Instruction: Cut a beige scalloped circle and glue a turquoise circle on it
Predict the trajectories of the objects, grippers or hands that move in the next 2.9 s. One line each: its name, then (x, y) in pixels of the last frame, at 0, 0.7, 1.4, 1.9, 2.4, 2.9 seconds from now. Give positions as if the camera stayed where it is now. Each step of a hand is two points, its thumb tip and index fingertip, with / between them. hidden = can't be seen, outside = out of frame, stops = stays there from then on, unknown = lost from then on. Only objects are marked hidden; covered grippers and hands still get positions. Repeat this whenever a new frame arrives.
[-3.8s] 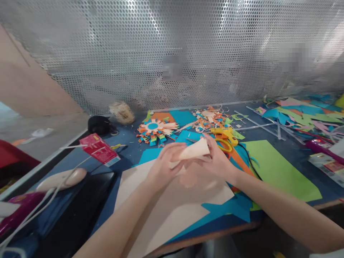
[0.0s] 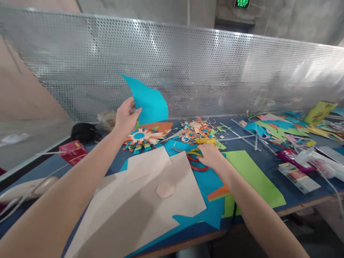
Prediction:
turquoise paper sheet: (149, 104) (173, 138) (147, 175) (143, 149) (152, 152) (154, 154)
red and yellow scissors: (193, 157) (194, 161) (212, 138) (190, 154) (186, 161) (185, 161)
left hand: (143, 107)/(137, 98) (162, 142)/(160, 130) (155, 156)/(156, 149) (134, 138)/(134, 136) (143, 141)/(142, 139) (145, 142)/(144, 139)
right hand: (197, 154)/(198, 147) (192, 161)/(192, 154) (200, 136)/(201, 135) (183, 158)/(194, 153) (179, 170)/(188, 157) (179, 170)/(187, 157)

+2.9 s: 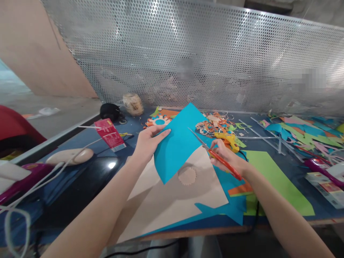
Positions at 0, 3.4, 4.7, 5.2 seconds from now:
turquoise paper sheet: (177, 142) (182, 114) stops
small turquoise paper cutout: hidden (188, 140) (180, 131) (181, 134)
red and yellow scissors: (214, 154) (221, 146) (207, 164) (207, 165)
left hand: (171, 130)/(168, 127) (192, 148)/(183, 136) (188, 140)/(183, 143) (190, 143)/(186, 149)
right hand: (205, 161)/(212, 151) (210, 146)/(218, 136) (198, 175)/(203, 152) (203, 177)/(204, 152)

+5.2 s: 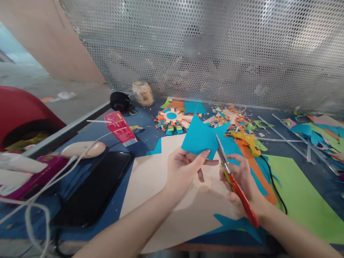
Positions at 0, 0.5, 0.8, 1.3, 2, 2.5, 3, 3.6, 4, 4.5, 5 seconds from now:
small turquoise paper cutout: (202, 138) (204, 142) (203, 142) (202, 135) (201, 136) (202, 134) (204, 133) (204, 129) (206, 131) stops
red and yellow scissors: (232, 178) (233, 179) (232, 178) (233, 178) (234, 176) (234, 176) (235, 175) (232, 172) (232, 171) stops
left hand: (213, 151)/(206, 156) (213, 154)/(209, 162) (213, 154)/(211, 158) (208, 146)/(199, 159) (208, 150)/(202, 160) (207, 148)/(196, 159) (207, 146)/(193, 158) (200, 140)/(194, 142) (205, 143)/(198, 148) (197, 137)/(193, 132) (198, 139)/(196, 133)
right hand: (229, 195)/(225, 159) (229, 203)/(227, 160) (230, 203)/(227, 160) (232, 201)/(229, 158) (230, 198)/(228, 156) (230, 195)/(229, 157) (233, 195)/(228, 157) (228, 187)/(228, 155) (223, 181)/(227, 154) (218, 180)/(228, 154) (223, 177)/(228, 152)

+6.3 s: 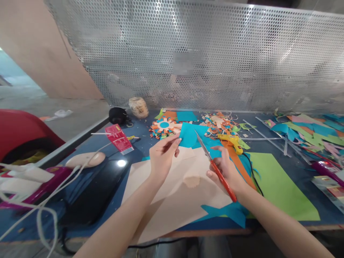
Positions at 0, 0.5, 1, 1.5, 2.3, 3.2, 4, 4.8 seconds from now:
left hand: (180, 140)/(180, 135) (177, 137)/(177, 133) (179, 138)/(179, 134) (180, 137)/(180, 134) (181, 139)/(183, 137) (186, 139)/(180, 142) (186, 139)/(181, 139) (181, 137)/(179, 135)
right hand: (202, 172)/(210, 152) (202, 171)/(211, 152) (205, 170)/(210, 152) (204, 171)/(211, 150) (205, 170)/(212, 146) stops

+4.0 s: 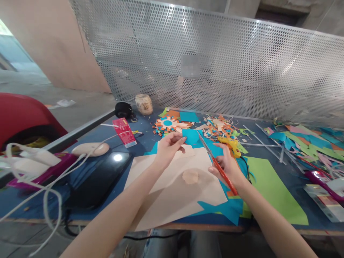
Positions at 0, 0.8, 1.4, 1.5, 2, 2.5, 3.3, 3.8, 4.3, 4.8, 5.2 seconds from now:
left hand: (189, 138)/(184, 138) (184, 135)/(182, 133) (195, 147)/(187, 144) (193, 143)/(185, 144) (189, 137)/(180, 140) (194, 142)/(184, 145) (193, 142)/(184, 144) (192, 141)/(182, 145) (192, 140)/(182, 146) (190, 138)/(182, 142) (191, 139)/(184, 141)

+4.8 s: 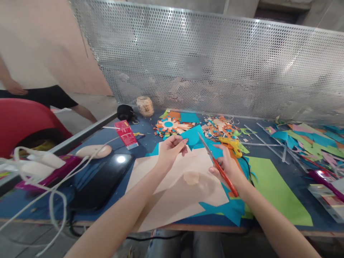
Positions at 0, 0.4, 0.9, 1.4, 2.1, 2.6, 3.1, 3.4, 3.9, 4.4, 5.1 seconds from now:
left hand: (190, 139)/(183, 143) (191, 140)/(185, 142) (186, 137)/(183, 136) (187, 139)/(185, 137) (184, 136)/(184, 136) (184, 135)/(184, 134) (191, 141)/(184, 138) (194, 144)/(187, 142) (191, 141)/(185, 139) (193, 142)/(188, 142) (189, 139)/(185, 137)

